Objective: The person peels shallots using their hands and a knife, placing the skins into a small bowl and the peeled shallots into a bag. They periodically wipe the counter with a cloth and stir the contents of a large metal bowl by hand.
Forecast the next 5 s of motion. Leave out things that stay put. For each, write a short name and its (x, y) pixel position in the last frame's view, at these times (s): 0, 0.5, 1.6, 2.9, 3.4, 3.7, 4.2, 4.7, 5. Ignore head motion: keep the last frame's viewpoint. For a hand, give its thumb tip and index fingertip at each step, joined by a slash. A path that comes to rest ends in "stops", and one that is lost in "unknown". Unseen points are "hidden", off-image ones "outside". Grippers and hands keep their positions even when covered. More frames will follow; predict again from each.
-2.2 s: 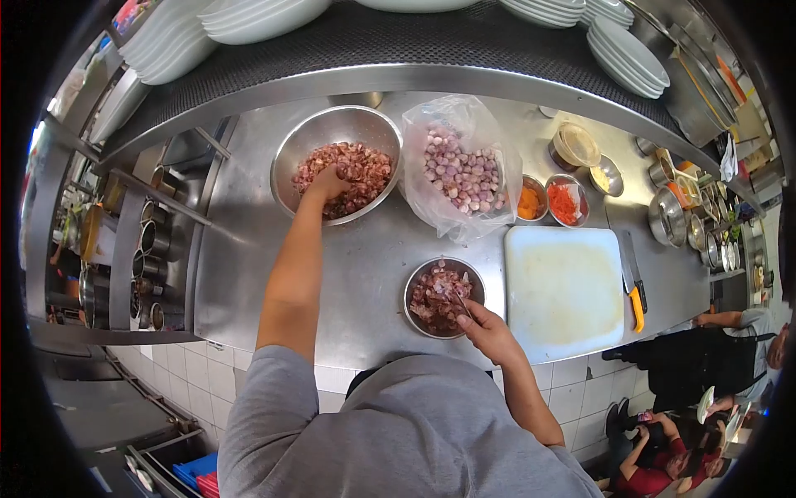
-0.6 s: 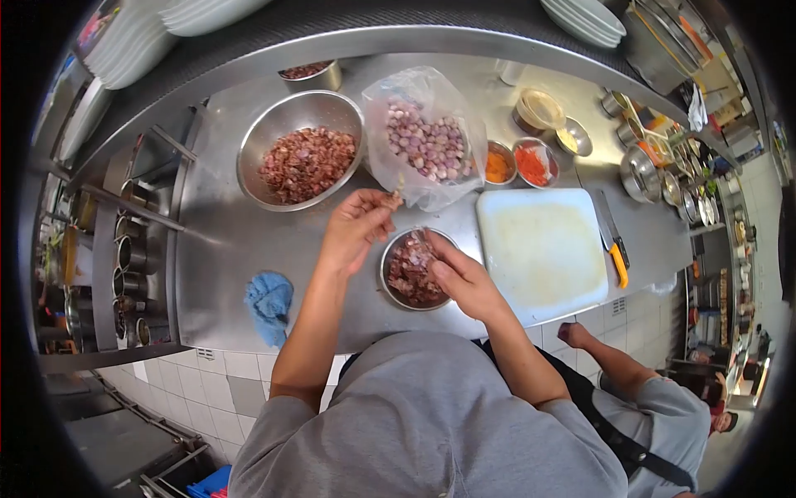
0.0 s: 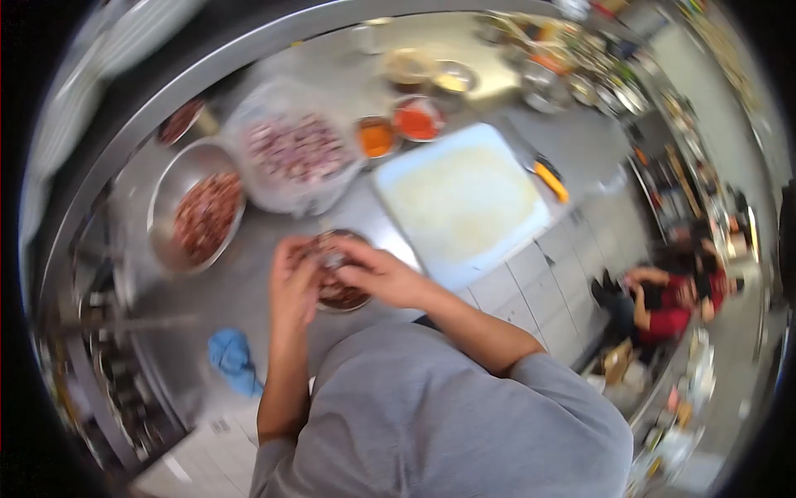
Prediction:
small knife with wooden handle: hidden hidden hidden (329, 261) (333, 260) (340, 258) (352, 254) (356, 250) (363, 262)
small shallot with loose skin: (322, 255) (354, 262) hidden hidden hidden hidden (332, 278) hidden hidden
left hand: (314, 256)/(310, 240) (338, 264)/(347, 248) (314, 288)/(321, 280) (332, 292)/(333, 285) (337, 291)/(335, 288) (328, 289)/(327, 279) (326, 284)/(322, 277) (323, 289)/(312, 283) (348, 306)/(349, 285)
right hand: (343, 275)/(326, 246) (371, 288)/(362, 270) (326, 288)/(325, 286) (334, 281)/(331, 279) (335, 277)/(327, 272) (329, 277)/(324, 271) (341, 274)/(336, 266) (352, 274)/(348, 264) (361, 288)/(353, 275)

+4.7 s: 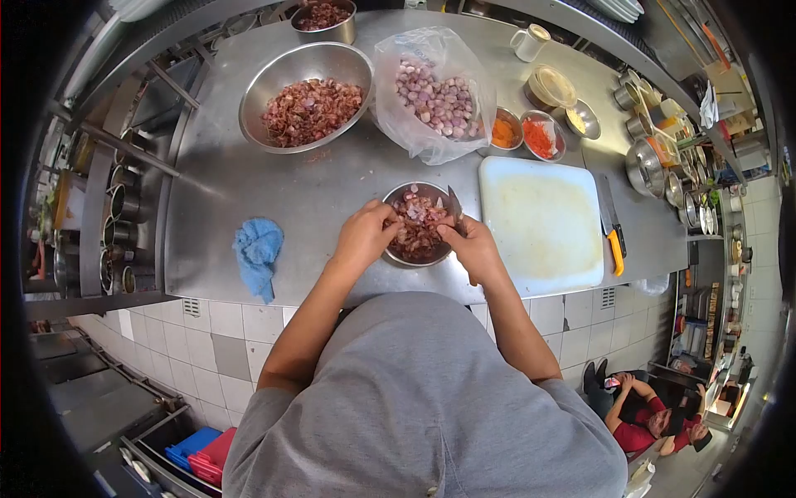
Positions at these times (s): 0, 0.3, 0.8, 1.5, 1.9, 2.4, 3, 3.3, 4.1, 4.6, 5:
small knife with wooden handle: (455, 212) (454, 226) (451, 249) (447, 213) (427, 217) (453, 238) (447, 218) (379, 209) (377, 202) (381, 209) (386, 213)
blue cloth: (259, 253) (259, 253) (259, 253) (259, 253) (259, 253) (259, 253) (260, 239) (334, 236) (350, 253) (349, 252) (344, 252)
left hand: (404, 230)/(395, 220) (425, 257)/(436, 238) (418, 257)/(416, 249) (420, 253)/(413, 248) (397, 257)/(393, 249) (339, 230)/(336, 221) (254, 249)/(240, 240) (313, 235)/(307, 232) (299, 228)/(316, 224) (298, 230)/(316, 224) (289, 230)/(306, 225)
right hand: (442, 231)/(439, 221) (435, 249)/(432, 235) (461, 265)/(457, 254) (433, 246)/(436, 217) (419, 245)/(428, 233) (435, 261)/(442, 254) (429, 248)/(436, 237) (359, 239)/(362, 220) (354, 229)/(359, 226) (359, 237)/(362, 237) (364, 238)/(366, 239)

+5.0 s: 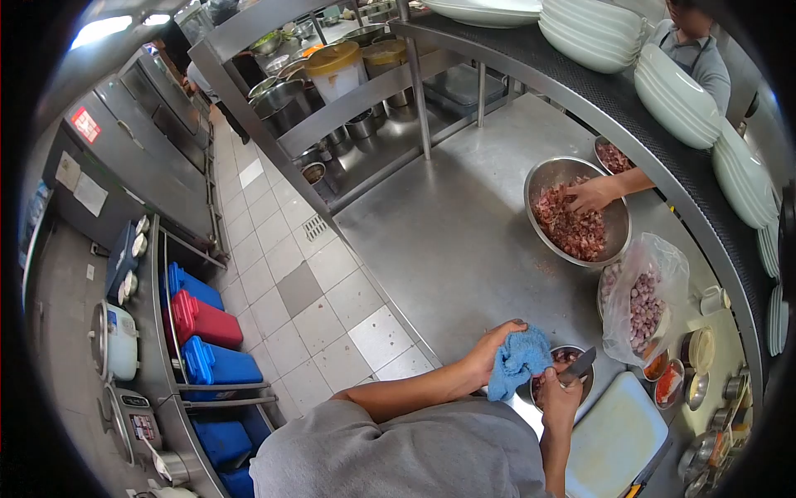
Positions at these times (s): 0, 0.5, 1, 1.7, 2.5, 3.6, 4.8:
small knife with wooden handle: (575, 369) (576, 366) (588, 374) (582, 388) (587, 410) (582, 397) (577, 406)
blue cloth: (519, 361) (519, 360) (490, 302) (474, 267) (492, 283) (475, 278) (530, 289)
left hand: (522, 324)/(530, 330) (521, 323)/(528, 327) (473, 282)/(489, 287) (471, 261)/(467, 260) (557, 244)/(558, 233) (483, 272)/(477, 259) (551, 295)/(563, 278)
right hand: (548, 370)/(547, 371) (550, 368)/(546, 372) (561, 376)/(563, 375) (562, 391)/(560, 394) (571, 414)/(571, 406) (567, 400)/(567, 391) (559, 409)/(560, 402)

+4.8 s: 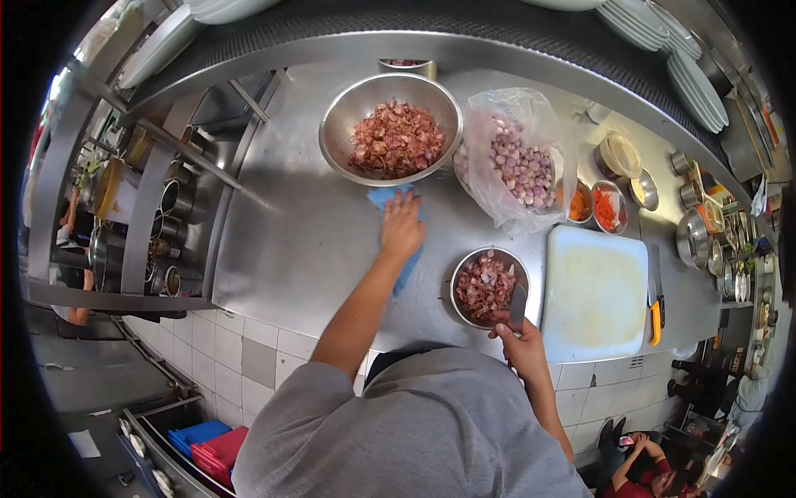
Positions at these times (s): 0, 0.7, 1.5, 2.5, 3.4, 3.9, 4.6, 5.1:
small knife with wooden handle: (516, 310) (514, 309) (474, 309) (333, 302) (368, 304) (388, 303) (539, 268) (534, 274)
blue cloth: (396, 230) (404, 269) (372, 253) (215, 299) (226, 300) (271, 251) (376, 267) (378, 270)
left hand: (418, 221)/(418, 197) (418, 295)/(426, 276) (398, 278)/(396, 252) (220, 307)/(218, 296) (226, 309)/(223, 296) (284, 262)/(277, 244) (409, 278)/(402, 272) (382, 148)/(379, 139)
right hand: (499, 327)/(497, 317) (496, 327)/(492, 317) (461, 333)/(455, 322) (324, 323)/(326, 313) (356, 326)/(357, 314) (377, 323)/(378, 309) (529, 287)/(534, 276) (529, 290)/(533, 282)

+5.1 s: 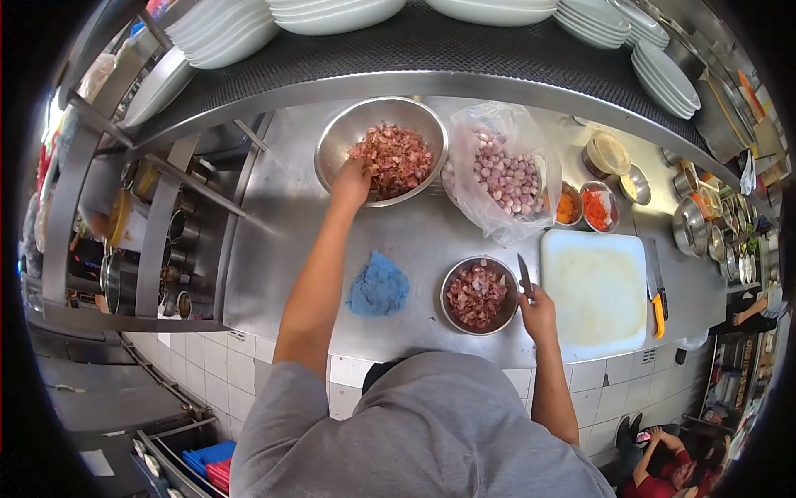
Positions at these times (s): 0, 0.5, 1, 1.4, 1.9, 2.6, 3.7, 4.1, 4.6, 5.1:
small knife with wooden handle: (526, 279) (532, 298) (521, 282) (533, 286) (539, 289) (538, 288) (533, 287) (504, 267) (466, 281) (476, 300)
small purple shallot: hidden hidden hidden hidden hidden hidden hidden hidden (464, 270) (475, 291)
left hand: (373, 171)/(369, 163) (367, 154)/(370, 144) (402, 180)/(413, 170) (375, 155)/(375, 153) (369, 181)/(372, 175) (403, 166)/(404, 160) (395, 159)/(394, 151) (383, 157)/(389, 147) (457, 277)/(461, 265) (467, 296)/(469, 283)
right hand: (521, 294)/(526, 286) (523, 314)/(527, 305) (514, 298)/(518, 288) (523, 302)/(526, 292) (529, 305)/(531, 295) (528, 304)/(531, 294) (524, 304)/(526, 294) (505, 289)/(502, 273) (473, 299)/(478, 273) (480, 319)/(484, 293)

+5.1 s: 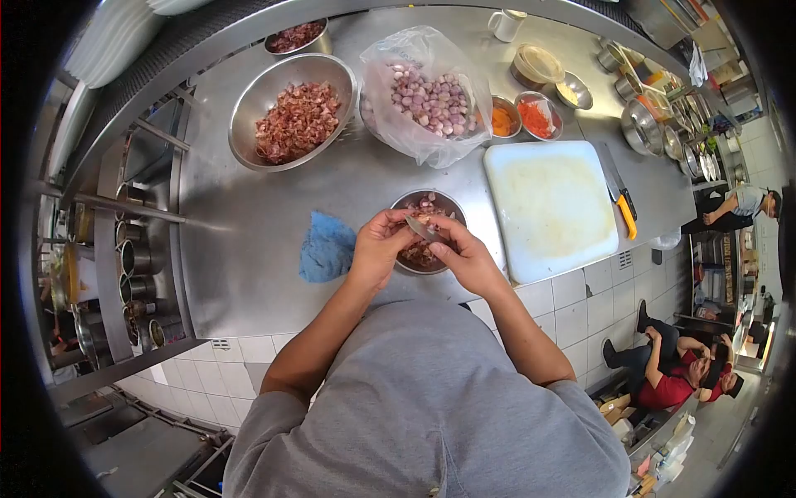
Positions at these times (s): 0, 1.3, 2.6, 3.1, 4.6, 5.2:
right hand: (433, 250)/(429, 220) (428, 246)/(424, 219) (427, 243)/(425, 219) (432, 238)/(429, 223) (440, 234)/(436, 217) (430, 252)/(423, 227)

